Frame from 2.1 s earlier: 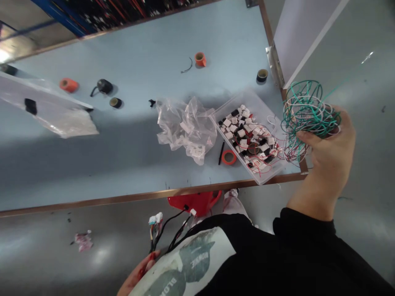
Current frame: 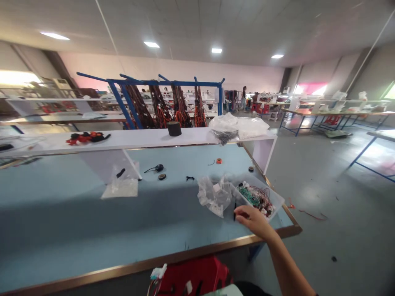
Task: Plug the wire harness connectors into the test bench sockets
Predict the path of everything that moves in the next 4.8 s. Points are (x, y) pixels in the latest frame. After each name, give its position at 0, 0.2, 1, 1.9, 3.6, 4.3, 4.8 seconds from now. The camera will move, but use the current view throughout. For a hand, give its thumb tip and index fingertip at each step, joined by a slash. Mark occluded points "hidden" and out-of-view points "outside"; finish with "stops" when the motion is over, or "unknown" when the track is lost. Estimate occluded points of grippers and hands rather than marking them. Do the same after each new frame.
black wire harness with connectors: hidden hidden outside outside outside (358, 145) (334, 128)
right hand: (238, 218)/(234, 215) outside/(192, 294) outside outside outside (372, 144)/(366, 147) (340, 127)/(337, 130)

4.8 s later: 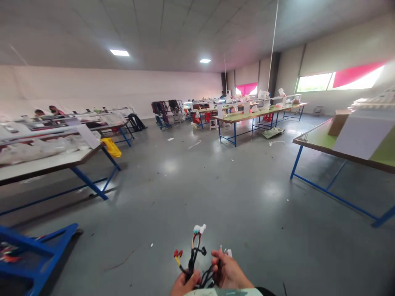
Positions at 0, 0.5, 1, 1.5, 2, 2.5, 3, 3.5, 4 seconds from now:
black wire harness with connectors: (193, 265) (202, 149) (211, 112) (200, 109) (198, 108) (191, 107) (188, 106) (188, 105) (184, 104)
right hand: (217, 247)/(214, 254) (210, 143)/(208, 147) (211, 103)/(211, 104) (201, 102)/(202, 102) (199, 103)/(199, 103) (191, 103)/(192, 104) (189, 103)/(189, 104) (188, 102)/(188, 102) (185, 101)/(185, 102)

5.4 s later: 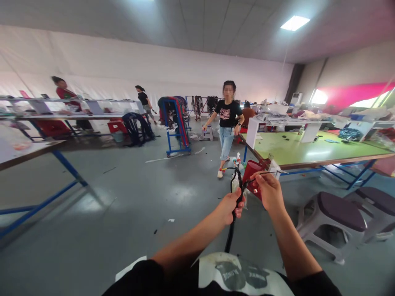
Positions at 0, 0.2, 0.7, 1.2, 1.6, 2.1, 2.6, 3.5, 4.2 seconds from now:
black wire harness with connectors: (237, 201) (225, 195) (215, 198) (215, 203) (226, 202) (244, 203) (249, 205) (275, 218) (346, 268)
left hand: (239, 187)/(243, 200) (229, 183)/(233, 195) (221, 188)/(223, 198) (223, 189)/(225, 200) (232, 188)/(235, 199) (246, 190)/(250, 199) (252, 190)/(257, 200) (278, 205)/(282, 217) (342, 248)/(354, 265)
right hand: (257, 176)/(256, 177) (241, 170)/(241, 170) (225, 165)/(229, 171) (227, 165)/(230, 171) (240, 166)/(240, 169) (266, 184)/(266, 183) (281, 216)/(281, 214) (314, 251)/(312, 248) outside

